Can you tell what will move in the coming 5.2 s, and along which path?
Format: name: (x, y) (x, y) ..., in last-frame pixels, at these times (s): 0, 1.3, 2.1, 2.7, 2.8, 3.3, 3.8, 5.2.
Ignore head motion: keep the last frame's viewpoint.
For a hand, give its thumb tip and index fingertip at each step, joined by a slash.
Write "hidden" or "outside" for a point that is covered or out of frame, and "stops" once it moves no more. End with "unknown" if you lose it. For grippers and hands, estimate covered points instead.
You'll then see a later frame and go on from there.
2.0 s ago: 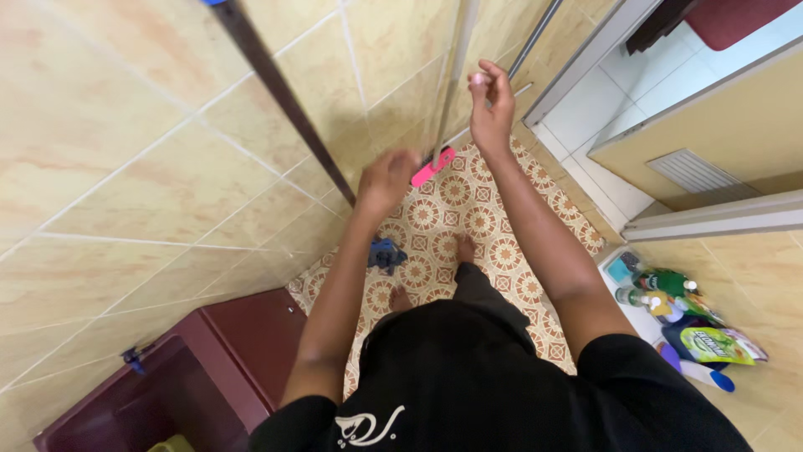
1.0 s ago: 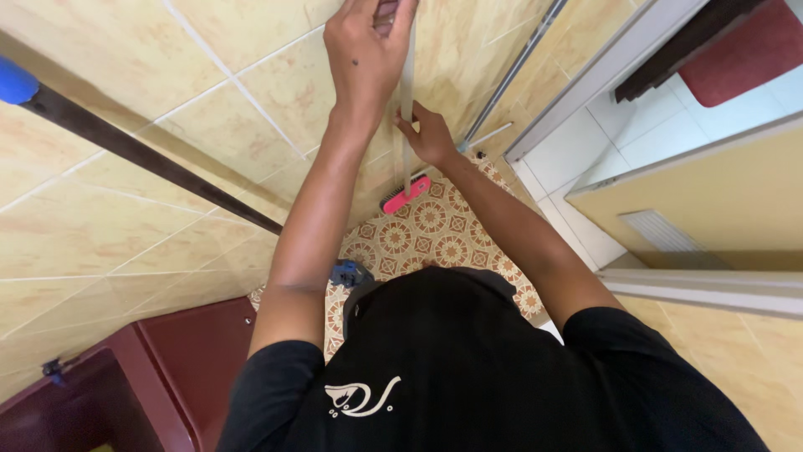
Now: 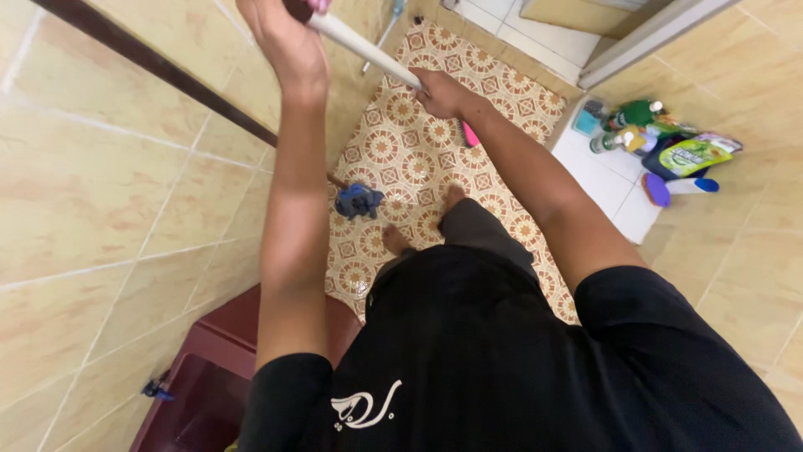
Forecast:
long-handled pink scrub brush: (399, 72) (542, 181) (535, 186) (488, 197) (498, 173) (433, 158) (428, 104) (412, 64)
left hand: outside/(288, 0) (505, 244)/(519, 243) (483, 261)/(496, 267) (413, 282)/(432, 297) (440, 252)/(460, 262) (348, 226)/(367, 244) (380, 160)/(397, 175) (342, 101)/(358, 125)
right hand: (417, 95)/(407, 82) (511, 206)/(513, 192) (503, 224)/(502, 212) (447, 239)/(451, 237) (464, 217)/(463, 212) (399, 200)/(398, 187) (411, 147)/(407, 136) (388, 112)/(388, 103)

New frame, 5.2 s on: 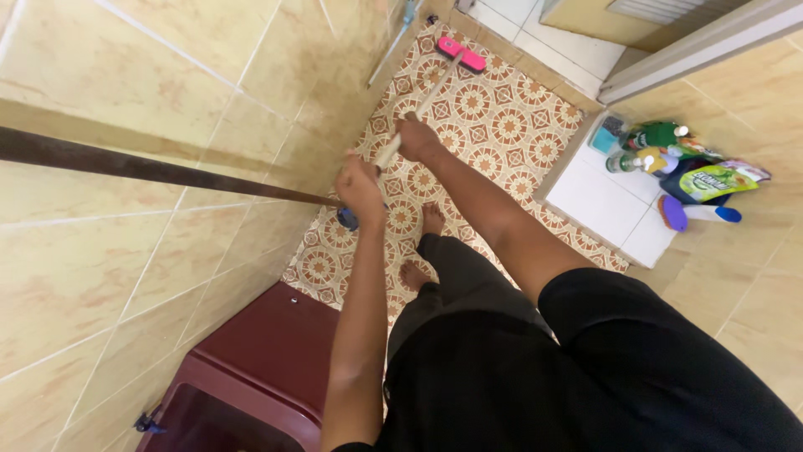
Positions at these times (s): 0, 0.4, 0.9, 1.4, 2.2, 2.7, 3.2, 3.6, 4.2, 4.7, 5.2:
long-handled pink scrub brush: (424, 104) (430, 132) (465, 175) (464, 234) (523, 287) (553, 255) (488, 331) (522, 264) (426, 280) (455, 226) (383, 258)
left hand: (348, 153)/(363, 179) (354, 188)/(379, 207) (390, 222)/(402, 240) (342, 307)/(370, 322) (428, 376)/(450, 390) (481, 331)/(501, 345) outside (449, 343)/(470, 350) (308, 374)/(337, 382) (375, 284)/(394, 291) (262, 345)/(288, 350)
right hand: (397, 147)/(397, 137) (407, 172)/(403, 154) (429, 200)/(429, 193) (416, 257)/(419, 239) (478, 295)/(477, 285) (518, 266)/(517, 258) (448, 335)/(445, 326) (488, 279)/(486, 271) (391, 281)/(395, 264) (431, 234)/(428, 220) (357, 266)/(356, 248)

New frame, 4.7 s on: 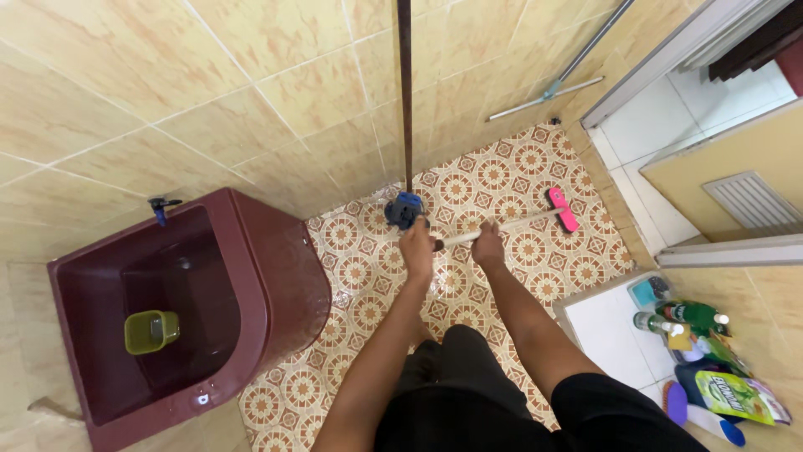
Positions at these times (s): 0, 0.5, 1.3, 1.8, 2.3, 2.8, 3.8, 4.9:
long-handled pink scrub brush: (507, 226) (441, 202) (460, 141) (516, 141) (448, 167) (518, 201) (542, 269) (563, 341)
left hand: (421, 216)/(431, 233) (321, 179)/(336, 196) (360, 102)/(374, 122) (443, 143)/(452, 159) (324, 125)/(342, 139) (431, 206)/(443, 221) (442, 275)/(454, 290) (460, 364)/(480, 379)
right hand: (475, 233)/(480, 221) (407, 209)/(414, 197) (432, 157)/(436, 147) (488, 165)/(488, 151) (414, 177)/(419, 168) (486, 219)/(490, 203) (500, 278)/(503, 264) (515, 341)/(515, 337)

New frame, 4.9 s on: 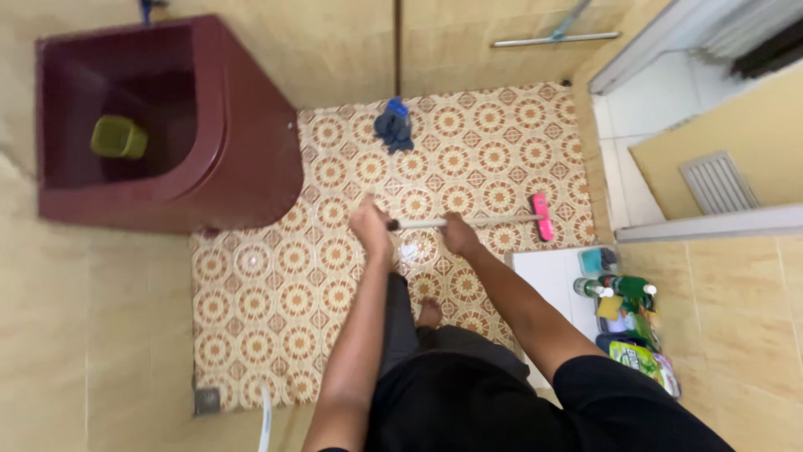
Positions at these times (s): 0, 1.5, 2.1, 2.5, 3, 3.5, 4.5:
long-handled pink scrub brush: (474, 221) (341, 188) (383, 174) (326, 238) (379, 183) (353, 270) (292, 286)
left hand: (368, 196)/(380, 212) (206, 194)/(223, 208) (278, 215)/(296, 220) (187, 354)/(216, 350) (327, 269)/(343, 267) (288, 419)/(309, 410) (232, 427)/(245, 419)
right hand: (438, 225)/(440, 224) (321, 208)/(327, 203) (366, 205)/(372, 194) (316, 275)/(321, 267) (380, 213)/(376, 205) (357, 301)/(351, 292) (308, 311)/(304, 303)

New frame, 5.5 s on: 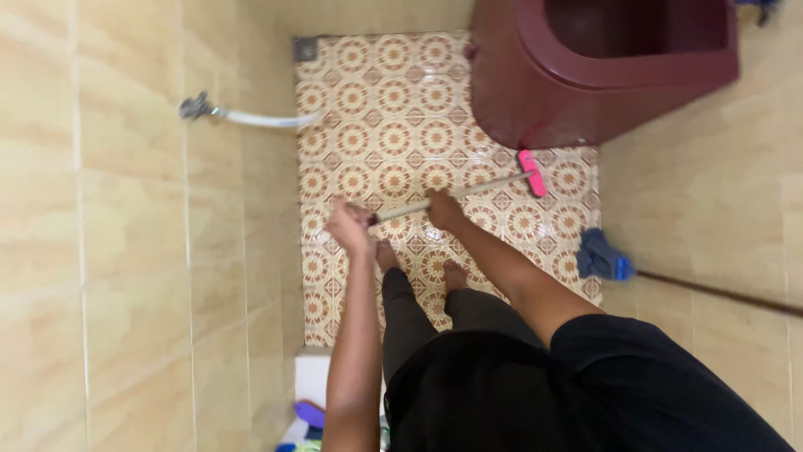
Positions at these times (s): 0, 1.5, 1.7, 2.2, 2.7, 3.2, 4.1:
long-handled pink scrub brush: (459, 192) (336, 175) (378, 146) (379, 137) (374, 144) (389, 121) (335, 129)
left hand: (336, 198)/(348, 217) (191, 249)/(221, 255) (288, 213)/(307, 217) (288, 220)/(319, 214) (293, 249)/(317, 239) (334, 217)/(360, 203) (315, 219)/(340, 212)
right hand: (427, 211)/(425, 197) (321, 211)/(324, 205) (372, 182)/(369, 173) (373, 181)/(373, 173) (372, 188)/(371, 183) (390, 167)/(382, 159) (355, 166)/(350, 156)

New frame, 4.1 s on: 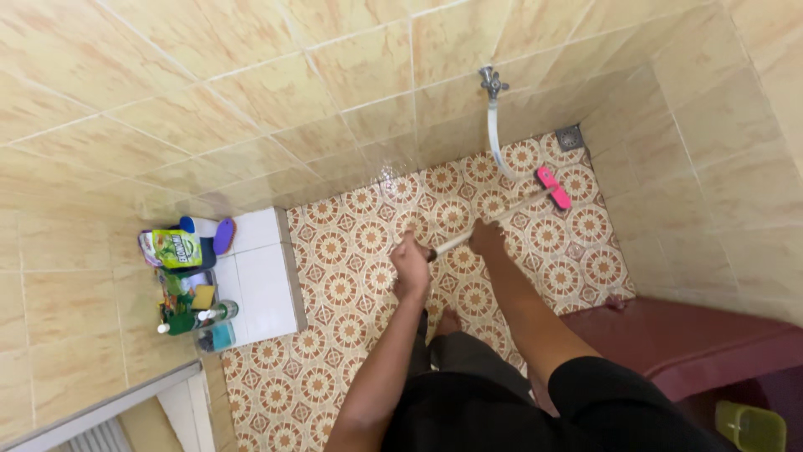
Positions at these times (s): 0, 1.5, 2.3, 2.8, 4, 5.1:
long-handled pink scrub brush: (499, 218) (376, 164) (497, 126) (433, 123) (446, 203) (525, 256)
left hand: (409, 229)/(422, 253) (228, 136)/(247, 154) (399, 110)/(406, 131) (304, 72)/(320, 89) (332, 187)/(353, 203) (420, 249)/(438, 263)
right hand: (468, 236)/(475, 229) (346, 182)/(352, 168) (457, 148)/(470, 133) (393, 144)/(403, 145) (414, 216)/(421, 210) (485, 263)/(490, 254)

